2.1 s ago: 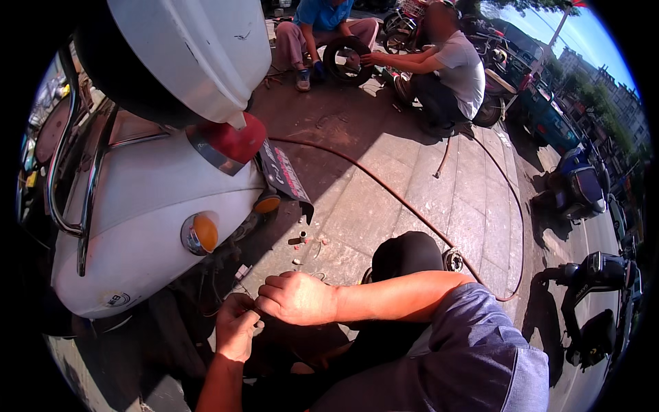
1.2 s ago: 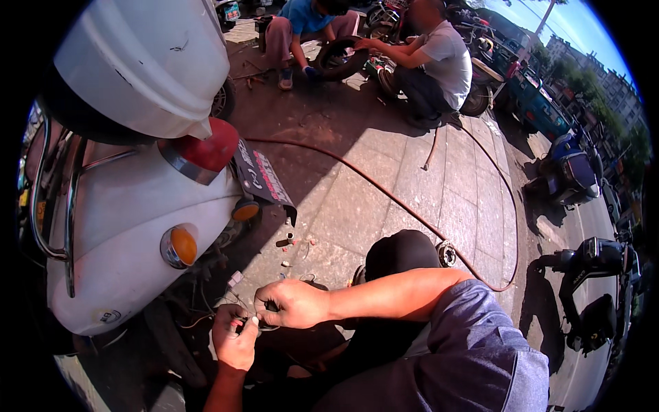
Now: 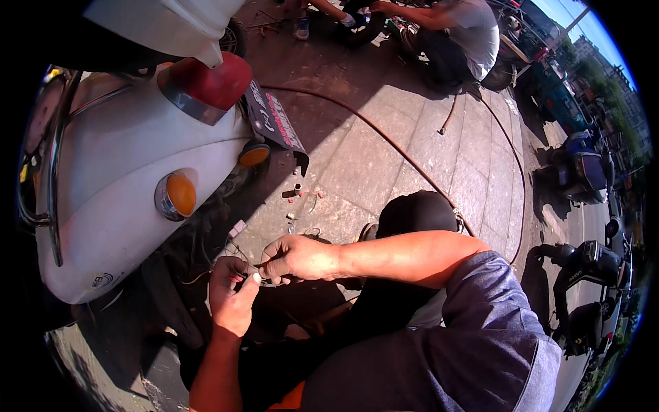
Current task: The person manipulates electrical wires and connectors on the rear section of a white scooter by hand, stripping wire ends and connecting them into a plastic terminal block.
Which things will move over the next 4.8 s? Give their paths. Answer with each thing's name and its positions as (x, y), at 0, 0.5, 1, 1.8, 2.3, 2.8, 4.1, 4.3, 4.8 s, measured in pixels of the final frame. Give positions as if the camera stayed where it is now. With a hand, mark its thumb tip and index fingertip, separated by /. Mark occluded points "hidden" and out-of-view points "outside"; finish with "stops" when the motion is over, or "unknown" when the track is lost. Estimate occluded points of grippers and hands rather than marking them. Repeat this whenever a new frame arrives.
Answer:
wire bundle with red and white connectors: (252, 273) (250, 270) (259, 276) (252, 269) (252, 269) (254, 277) (250, 262) (246, 264) (245, 257)
left hand: (256, 277)/(245, 271) (253, 270)/(246, 263) (264, 279)/(253, 272) (257, 279)/(246, 269) (257, 275)/(248, 266) (263, 277)/(250, 272) (254, 271)/(249, 262) (260, 267)/(251, 247) (248, 263)/(249, 255)
right hand: (266, 277)/(269, 280) (277, 269)/(263, 261) (268, 274)/(276, 282) (262, 274)/(271, 282) (285, 280)/(277, 268) (263, 269)/(263, 275) (255, 254)/(256, 253) (247, 256)/(250, 256) (252, 220)/(252, 226)

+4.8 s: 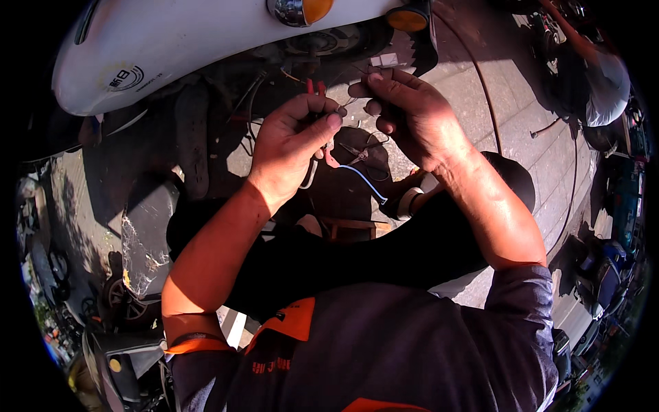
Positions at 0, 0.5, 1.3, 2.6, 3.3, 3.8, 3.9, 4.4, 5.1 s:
wire bundle with red and white connectors: (336, 111) (328, 113) (324, 119) (321, 125) (331, 98) (319, 110) (319, 107) (307, 102) (295, 95)
black electrical tape roll: hidden hidden (352, 126) (355, 127) (374, 106) (359, 109) (359, 112) (372, 112) (334, 104)
left hand: (336, 120)/(339, 113) (330, 122)/(340, 112) (324, 116)/(326, 115) (325, 136)/(340, 114) (321, 120)/(320, 105) (315, 101)/(339, 100) (315, 102)/(327, 103) (311, 104)/(313, 100) (311, 103)/(311, 99)
right hand: (374, 75)/(365, 82) (365, 119)/(341, 101) (341, 124)/(339, 109) (339, 135)/(335, 116) (353, 105)/(360, 98) (339, 110)/(343, 101) (339, 117)/(343, 106) (351, 121)/(356, 101) (342, 114)/(344, 97)

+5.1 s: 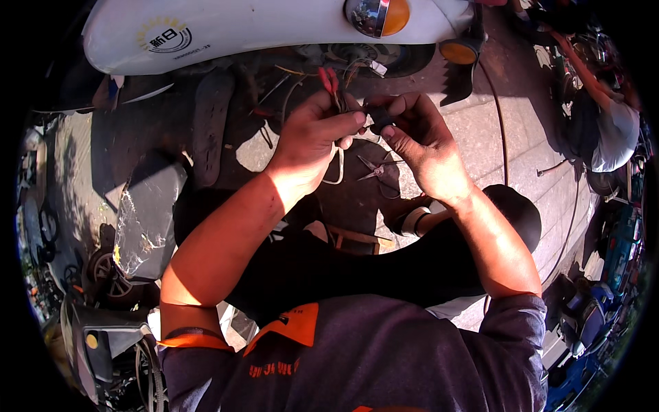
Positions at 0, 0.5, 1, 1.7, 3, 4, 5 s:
wire bundle with red and white connectors: (343, 101) (333, 109) (334, 109) (332, 118) (327, 106) (320, 111) (321, 113)
black electrical tape roll: (380, 118) (373, 129) (386, 136) (382, 142) (351, 116) (349, 123) (354, 129)
left hand: (359, 113)/(358, 109) (348, 123)/(346, 113) (349, 132)/(345, 108) (340, 137)/(334, 112) (341, 117)/(341, 116) (336, 119)/(343, 117) (338, 125)/(339, 120)
right hand: (385, 130)/(391, 114) (366, 140)/(379, 133) (360, 145)/(368, 135) (361, 162)/(366, 146) (358, 119)/(347, 118) (357, 128)/(347, 123) (360, 135)/(356, 134)

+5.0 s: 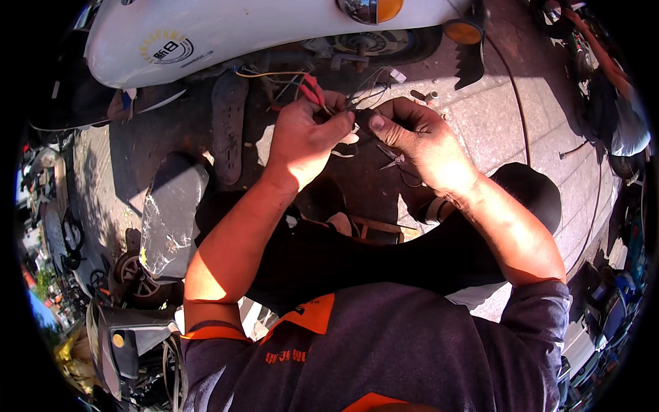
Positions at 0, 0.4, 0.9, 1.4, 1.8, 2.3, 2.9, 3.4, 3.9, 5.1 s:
wire bundle with red and white connectors: (329, 105) (333, 103) (342, 110) (343, 106) (341, 107) (347, 100) (354, 93) (360, 101) (336, 95) (359, 96)
black electrical tape roll: (364, 118) (371, 122) (372, 113) (372, 111) (375, 117) (379, 97) (393, 94) (387, 88) (373, 88) (395, 109)
left hand: (348, 116)/(350, 111) (350, 119)/(358, 117) (361, 117)/(368, 114) (358, 113)/(367, 109) (362, 109)/(371, 106) (369, 100)/(377, 99) (382, 98)/(384, 85) (389, 109)/(386, 98) (363, 105)/(366, 98) (381, 106)/(374, 104)
right hand: (370, 123)/(367, 123) (377, 131)/(365, 122) (373, 95)/(376, 115) (370, 104)/(380, 104) (370, 104)/(386, 106) (380, 90)/(390, 105) (406, 78)/(393, 94) (397, 72)/(386, 80) (388, 112)/(389, 86) (394, 128)/(410, 110)

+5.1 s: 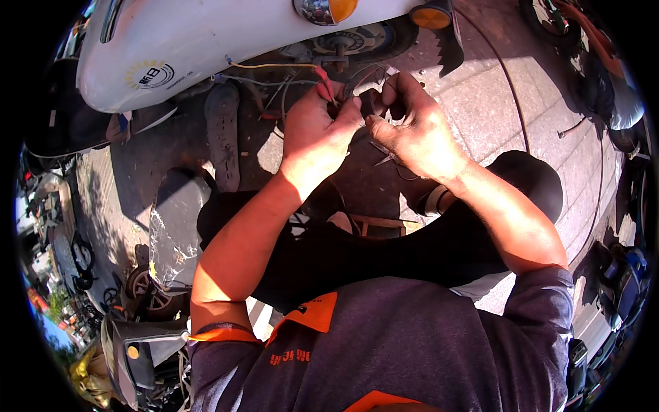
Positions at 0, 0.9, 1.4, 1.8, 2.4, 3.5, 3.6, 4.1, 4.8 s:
wire bundle with red and white connectors: (335, 96) (318, 97) (315, 103) (316, 106) (323, 105) (318, 108) (323, 109) (314, 105) (329, 112)
black electrical tape roll: (372, 104) (353, 116) (348, 124) (345, 135) (357, 120) (355, 113) (359, 111) (347, 112) (361, 109)
left hand: (358, 102)/(351, 102) (331, 100)/(343, 103) (331, 109)/(342, 114) (333, 110)/(348, 117) (333, 110)/(349, 106) (333, 108)/(334, 108) (339, 112)/(338, 110) (334, 107)/(337, 105) (353, 125)/(352, 116)
right hand: (372, 123)/(387, 103) (364, 138)/(364, 95) (357, 141)/(355, 93) (349, 162)/(350, 108) (355, 132)/(348, 94) (354, 126)/(360, 95) (355, 121)/(363, 95) (365, 132)/(354, 95) (376, 118)/(371, 96)

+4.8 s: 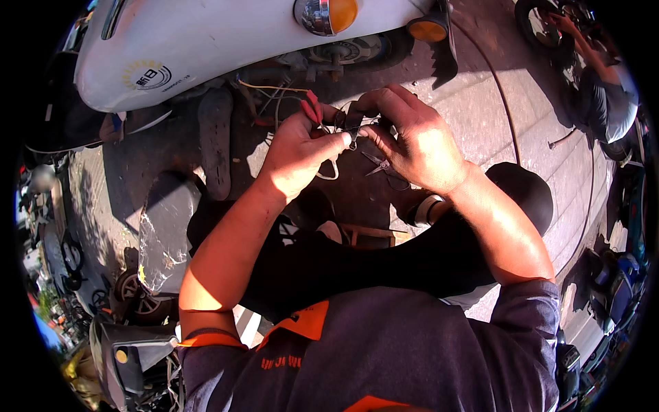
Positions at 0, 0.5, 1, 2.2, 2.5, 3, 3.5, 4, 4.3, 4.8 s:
wire bundle with red and white connectors: (323, 122) (321, 117) (320, 116) (321, 116) (314, 115) (327, 126) (318, 124) (311, 113) (314, 113) (315, 107)
black electrical tape roll: (355, 119) (350, 119) (356, 131) (353, 144) (333, 148) (348, 150) (334, 147) (328, 133) (337, 133) (342, 121)
left hand: (347, 136)/(346, 127) (347, 133)/(343, 131) (336, 126)/(336, 124) (338, 119)/(338, 112) (335, 122)/(333, 110) (341, 158)/(344, 129) (332, 132)/(333, 124) (323, 129)/(327, 112) (333, 131)/(333, 118) (333, 121)/(335, 107)
right hand: (369, 130)/(366, 107) (369, 123)/(368, 110) (368, 123)/(370, 112) (359, 140)/(361, 135) (349, 146)/(348, 145) (358, 129)/(358, 138) (350, 142)/(346, 137) (358, 138)/(350, 130) (357, 145)/(353, 131) (363, 133)/(367, 125)

